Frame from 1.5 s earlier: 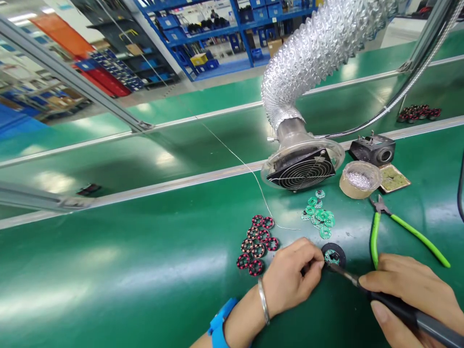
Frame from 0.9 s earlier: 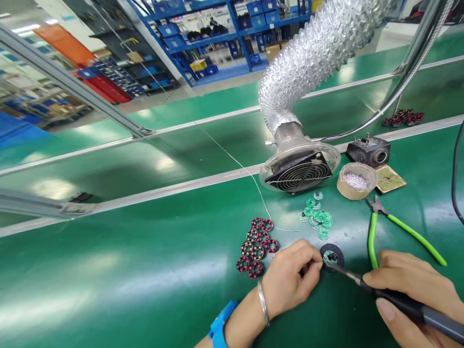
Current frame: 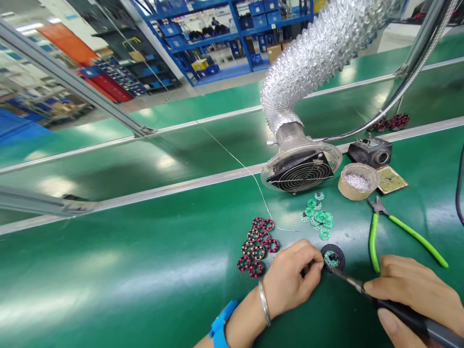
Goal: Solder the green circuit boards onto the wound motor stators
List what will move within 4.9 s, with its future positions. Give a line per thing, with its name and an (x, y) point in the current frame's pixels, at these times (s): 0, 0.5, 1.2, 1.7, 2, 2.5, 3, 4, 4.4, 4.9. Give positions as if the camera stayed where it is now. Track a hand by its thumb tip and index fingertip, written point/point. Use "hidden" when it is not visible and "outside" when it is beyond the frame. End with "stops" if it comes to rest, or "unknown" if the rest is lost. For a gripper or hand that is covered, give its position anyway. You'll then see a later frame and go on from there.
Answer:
soldering iron: (406, 315) (403, 311) (411, 301) (423, 230) (399, 338) (387, 328) (384, 328) (402, 274) (356, 261) (356, 262)
right hand: (386, 300)/(368, 297) (382, 297)/(364, 295) (391, 296)/(374, 287) (394, 219)/(391, 203) (383, 313)/(369, 316) (374, 307)/(358, 306) (372, 309)/(356, 309) (372, 259)/(360, 241) (340, 256)/(325, 251) (342, 256)/(327, 254)

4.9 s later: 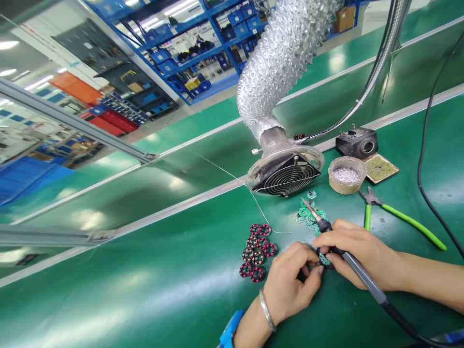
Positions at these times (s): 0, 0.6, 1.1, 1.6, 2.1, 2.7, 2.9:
soldering iron: (347, 257) (348, 270) (346, 278) (348, 266) (379, 272) (375, 271) (378, 269)
black round fixture: (327, 262) hidden hidden (325, 253) stops
left hand: (317, 267)/(321, 269) (328, 263)/(318, 270) (323, 257)/(316, 270) (319, 262)/(319, 269) (320, 267)/(319, 270) stops
right hand: (334, 253)/(317, 253) (336, 267)/(314, 263) (335, 276)/(314, 270) (339, 266)/(315, 256) (362, 275)/(344, 267) (356, 272)/(341, 271) (359, 269)/(343, 266)

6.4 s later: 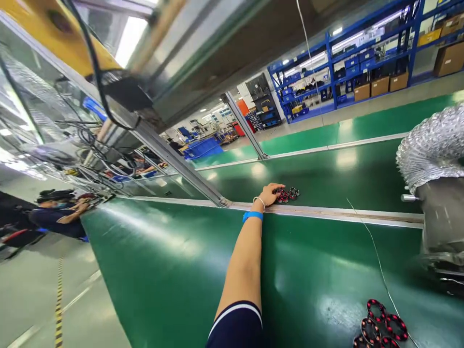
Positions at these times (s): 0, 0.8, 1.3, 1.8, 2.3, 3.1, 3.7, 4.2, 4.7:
handful of red wound stators: (280, 194) (317, 256) outside outside hidden hidden hidden hidden hidden
left hand: (282, 191)/(281, 186) (315, 257)/(319, 248) outside/(405, 335) outside outside outside outside outside outside

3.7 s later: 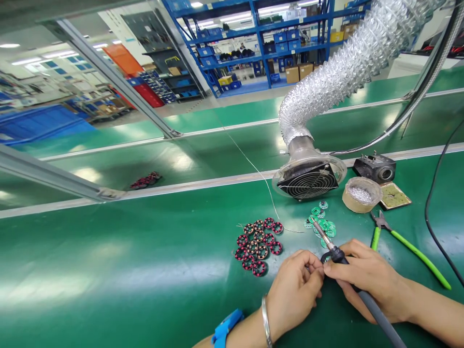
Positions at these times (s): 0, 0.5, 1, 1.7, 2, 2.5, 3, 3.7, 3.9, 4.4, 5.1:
soldering iron: (357, 284) (396, 287) (389, 287) (395, 285) (372, 274) (356, 274) (394, 303) (395, 302) stops
right hand: (343, 278)/(324, 275) (375, 286)/(354, 272) (371, 286)/(356, 282) (374, 284)/(358, 270) (353, 265)/(337, 255) (340, 268)/(326, 260) (378, 295)/(353, 282) (379, 295)/(359, 295) (379, 296)/(359, 296) (377, 294)/(358, 293) (378, 291)/(359, 290)

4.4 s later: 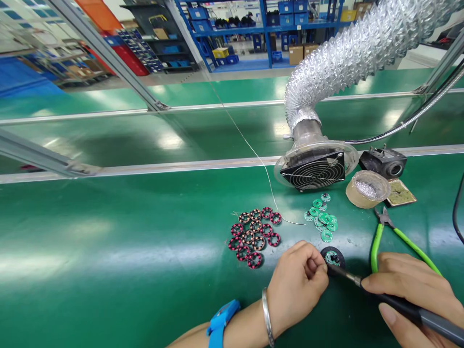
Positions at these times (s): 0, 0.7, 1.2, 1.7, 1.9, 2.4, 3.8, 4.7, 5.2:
soldering iron: (408, 308) (413, 308) (409, 308) (406, 284) (374, 277) (364, 270) (365, 264) (362, 267) (360, 262)
stator with green circuit board: (333, 259) (332, 259) (332, 259) (332, 260) (333, 260) (335, 260) (334, 259) (315, 297) (315, 297)
red wound stator: hidden hidden hidden hidden hidden hidden hidden (279, 243) (333, 261)
left hand: (317, 272)/(322, 277) (316, 271)/(321, 276) (317, 270)/(321, 276) (317, 271)/(322, 277) (317, 271)/(322, 277) (321, 269)/(322, 273) (336, 272)/(337, 269) (275, 251)/(287, 241) (329, 267)/(339, 256)
right hand: (387, 298)/(368, 296) (389, 295)/(370, 294) (387, 298)/(368, 296) (381, 279)/(366, 261) (350, 268)/(340, 259) (345, 266)/(334, 259) (344, 265)/(333, 251) (348, 260)/(331, 254) (347, 264)/(333, 252)

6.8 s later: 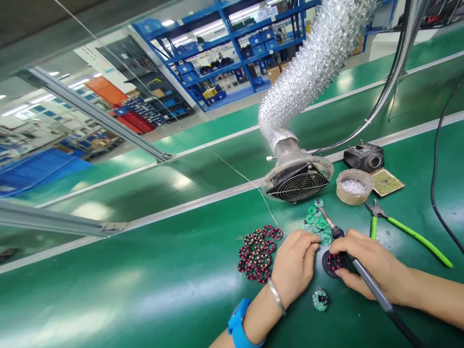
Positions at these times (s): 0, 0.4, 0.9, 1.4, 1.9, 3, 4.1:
soldering iron: (355, 261) (366, 250) (361, 269) (379, 248) (351, 265) (356, 271) (398, 235)
green ring circuit board: hidden (328, 249) (323, 255) (343, 240) (333, 264) hidden (335, 261)
left hand: (316, 245)/(323, 244) (319, 249)/(326, 253) (321, 253)/(325, 262) (337, 273)/(342, 256) (319, 279)/(326, 284) (326, 263)/(326, 269) (324, 266)/(326, 267)
right hand: (345, 266)/(332, 259) (344, 261)/(338, 246) (344, 262)/(328, 257) (353, 248)/(343, 237) (344, 268)/(325, 261) (344, 268)/(323, 264) (368, 246)/(388, 213)

